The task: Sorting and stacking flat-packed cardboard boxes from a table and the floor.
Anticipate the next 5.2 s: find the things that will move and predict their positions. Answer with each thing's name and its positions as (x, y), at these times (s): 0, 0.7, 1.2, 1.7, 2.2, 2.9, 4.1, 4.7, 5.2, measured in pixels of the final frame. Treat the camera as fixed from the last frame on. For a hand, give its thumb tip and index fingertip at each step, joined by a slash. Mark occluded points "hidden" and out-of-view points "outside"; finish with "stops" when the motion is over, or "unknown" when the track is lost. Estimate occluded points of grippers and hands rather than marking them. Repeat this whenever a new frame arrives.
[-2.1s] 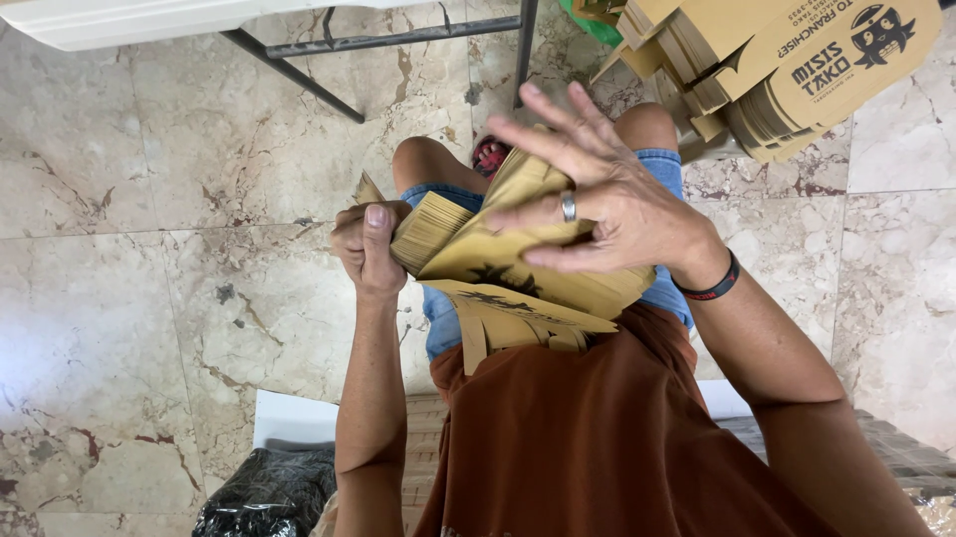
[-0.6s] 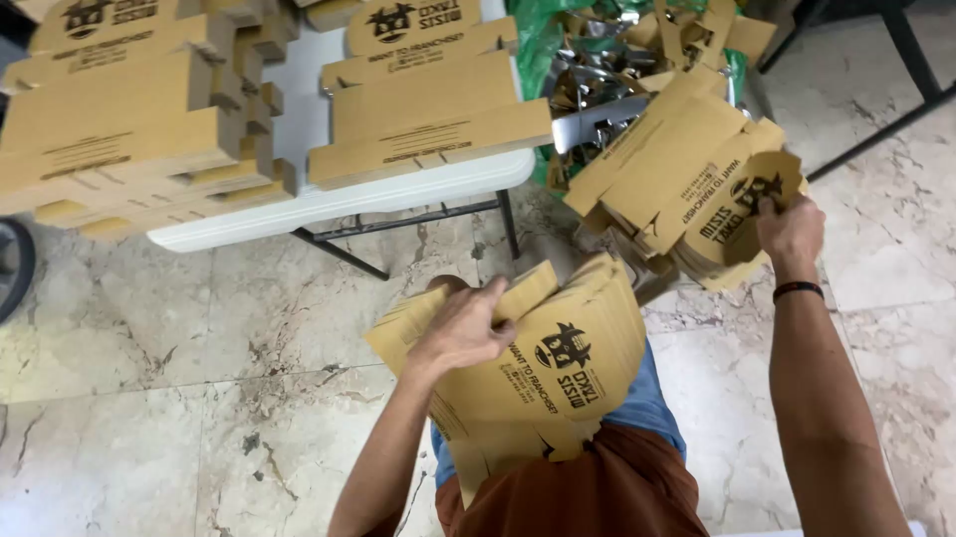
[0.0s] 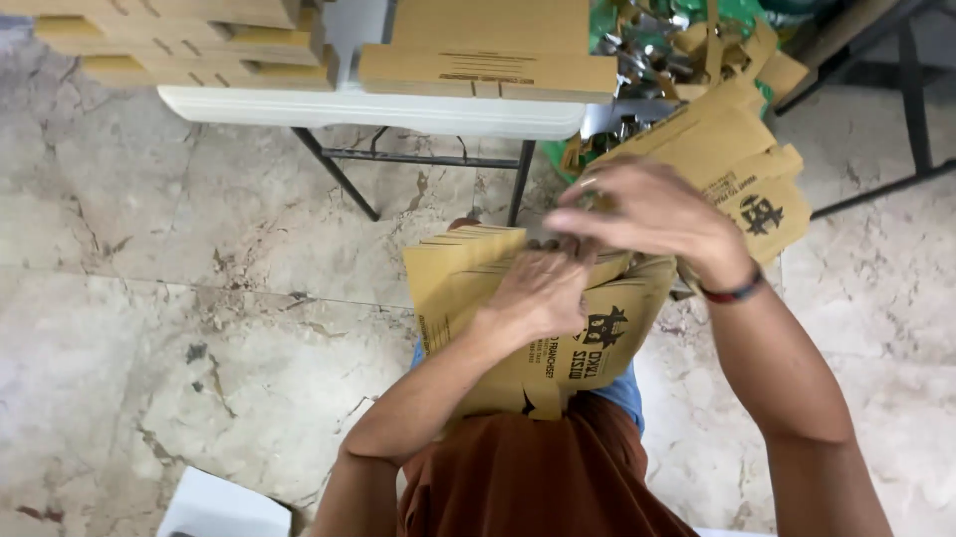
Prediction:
stack of flat brown printed cardboard boxes: (523, 336) (512, 329) (730, 221) (872, 123) (810, 147) (860, 129) outside stops
left hand: (562, 296)/(584, 255) (483, 356)/(464, 333) (538, 255)/(578, 229) (739, 135)/(745, 101) (706, 151)/(686, 116) (718, 156)/(704, 142) outside (470, 28)/outside (488, 94)/(481, 57)
right hand: (563, 225)/(579, 213) (502, 295)/(506, 254) (797, 255)/(802, 240) (912, 167)/(942, 149) (841, 197)/(891, 171) (898, 203)/(911, 201) outside outside (561, 94)/(580, 48)

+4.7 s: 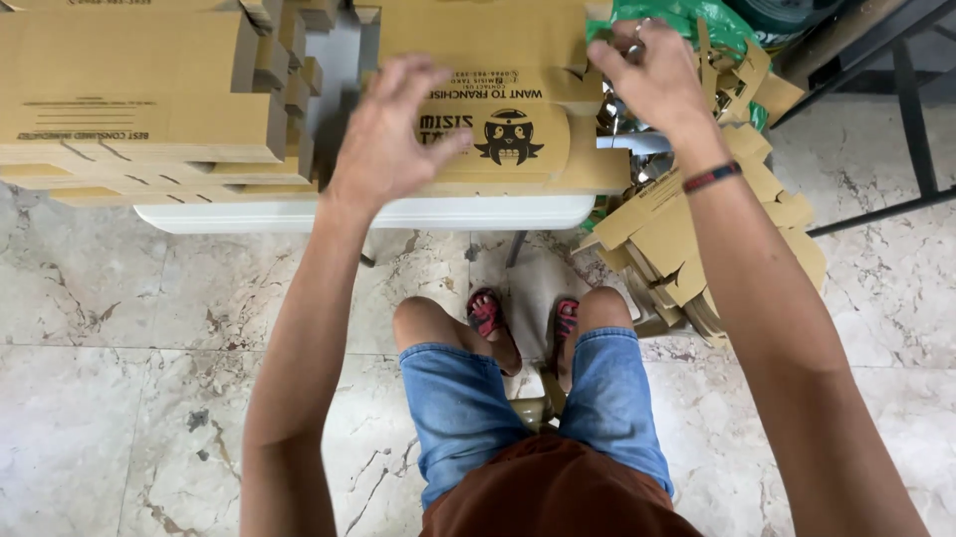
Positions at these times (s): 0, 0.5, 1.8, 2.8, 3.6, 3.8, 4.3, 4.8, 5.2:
left hand: (472, 136)/(444, 74) (493, 191)/(483, 158) (442, 199)/(394, 141) (439, 194)/(394, 148) (435, 192)/(398, 150) (432, 195)/(401, 148) (434, 193)/(401, 146) stops
right hand: (588, 50)/(609, 34) (576, 202)/(593, 151) (524, 192)/(554, 149) (525, 196)/(545, 155) stops

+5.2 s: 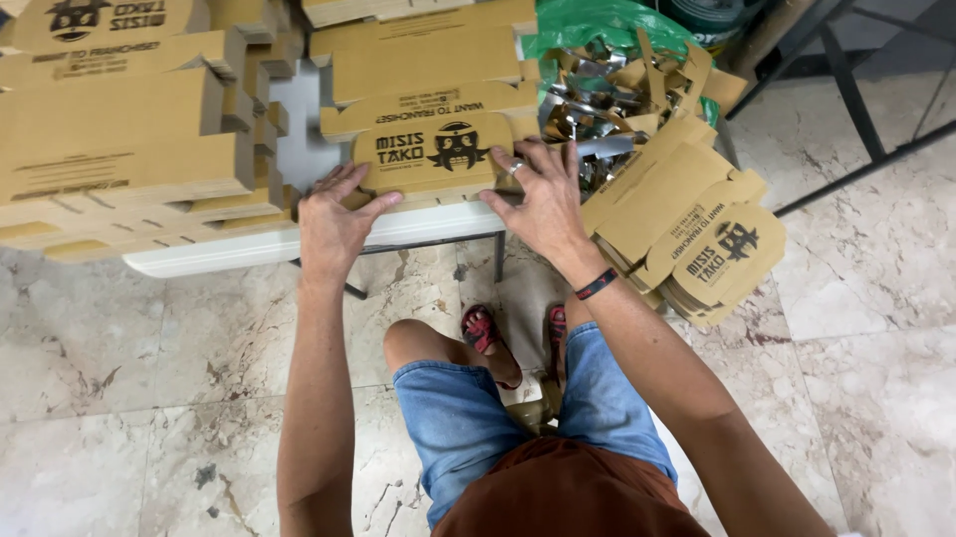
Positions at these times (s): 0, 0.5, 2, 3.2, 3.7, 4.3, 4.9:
stack of flat brown printed cardboard boxes: (680, 221) (680, 221) (689, 209) (694, 219) (699, 219) (746, 200) (799, 213)
left hand: (402, 198)/(367, 168) (560, 287)/(565, 262) (606, 231)/(614, 188) (655, 195)/(621, 174) (657, 196)/(621, 173) (691, 173)/(664, 133) (704, 197)/(667, 137)
right hand: (483, 197)/(492, 152) (705, 256)/(707, 277) (713, 153)/(726, 163) (749, 265)/(764, 280) (755, 247)/(765, 265) (808, 200)/(809, 198) (840, 193)/(875, 170)

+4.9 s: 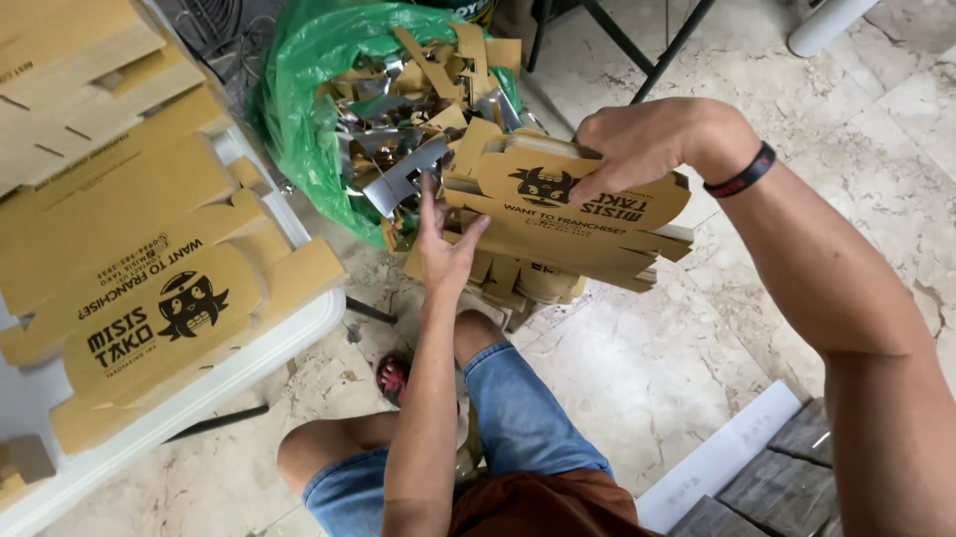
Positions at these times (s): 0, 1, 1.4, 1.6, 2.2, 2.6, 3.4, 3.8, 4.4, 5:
stack of flat brown printed cardboard boxes: (560, 209) (555, 204) (578, 357) (540, 358) (429, 452) (406, 483) (393, 502) outside outside outside
left hand: (483, 219)/(420, 177) (501, 224)/(481, 213) (442, 387)/(416, 346) (396, 437)/(449, 364) (383, 467)/(358, 522) (351, 510)/(337, 470) (338, 532)/(323, 503) (253, 535)/(270, 532) outside outside
right hand: (564, 201)/(591, 156) (559, 196)/(603, 179) (585, 362)/(666, 337) (575, 386)/(623, 375) (532, 407)/(529, 364) (430, 366)/(459, 370) (381, 467)/(434, 432) outside/(372, 522) outside outside/(438, 517)

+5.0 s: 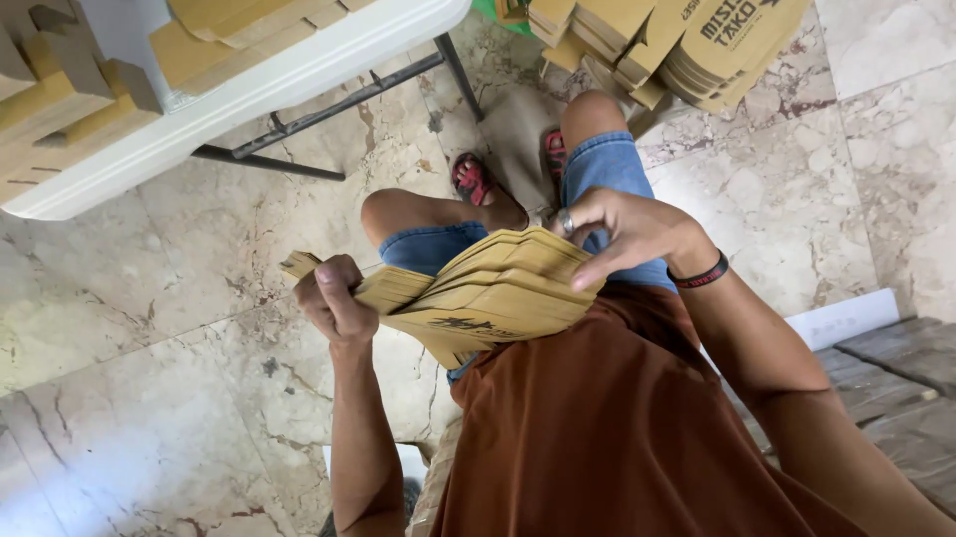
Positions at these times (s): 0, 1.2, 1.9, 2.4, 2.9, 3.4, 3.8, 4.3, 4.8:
stack of flat brown printed cardboard boxes: (463, 298) (468, 309) (466, 320) (465, 328) (463, 327) (466, 323) stops
left hand: (321, 275)/(361, 306) (302, 314)/(348, 336) (301, 326)/(350, 343) (303, 335)/(354, 348) (305, 336)/(353, 350) (305, 333)/(347, 353) stops
right hand: (578, 287)/(533, 252) (534, 263)/(493, 232) (546, 329)/(497, 294) (549, 333)/(497, 299) (528, 320)/(517, 311) (514, 307)/(535, 294) (519, 289)/(533, 282) (530, 303)/(526, 295) (527, 299)/(515, 297)

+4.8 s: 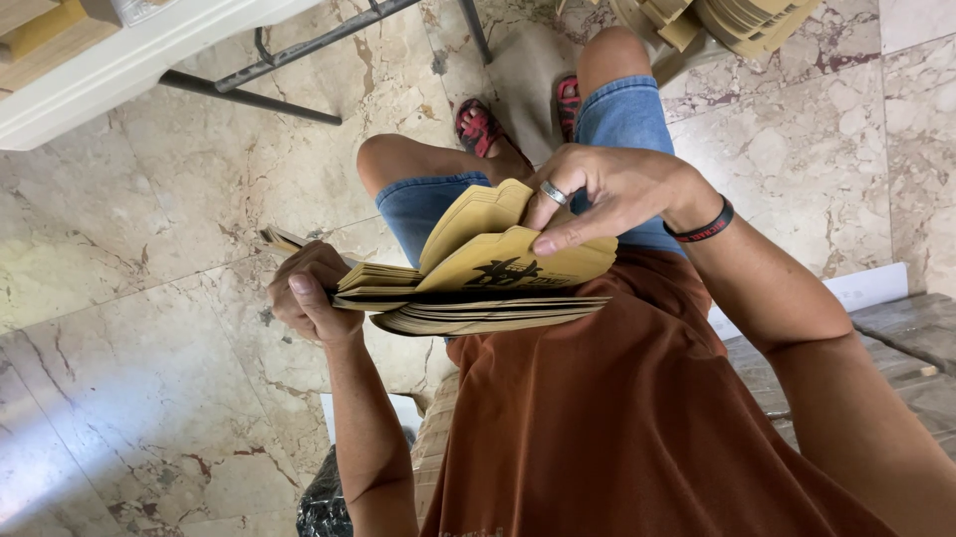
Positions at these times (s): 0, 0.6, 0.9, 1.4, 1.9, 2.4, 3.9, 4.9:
stack of flat brown printed cardboard boxes: (466, 276) (467, 279) (464, 273) (461, 262) (460, 260) (460, 259) (458, 231) (454, 253)
left hand: (295, 283)/(342, 304) (298, 285)/(343, 306) (297, 279)/(340, 304) (308, 229)/(345, 265) (303, 241)/(341, 271) (301, 243)/(340, 274) (308, 178)/(355, 227) (281, 249)/(329, 279)
right hand: (533, 259)/(520, 256) (527, 264)/(541, 250) (525, 244)/(518, 221) (538, 291)/(500, 237) (532, 263)/(500, 234) (534, 257)/(500, 227) (513, 194)/(494, 140) (508, 275)/(472, 223)

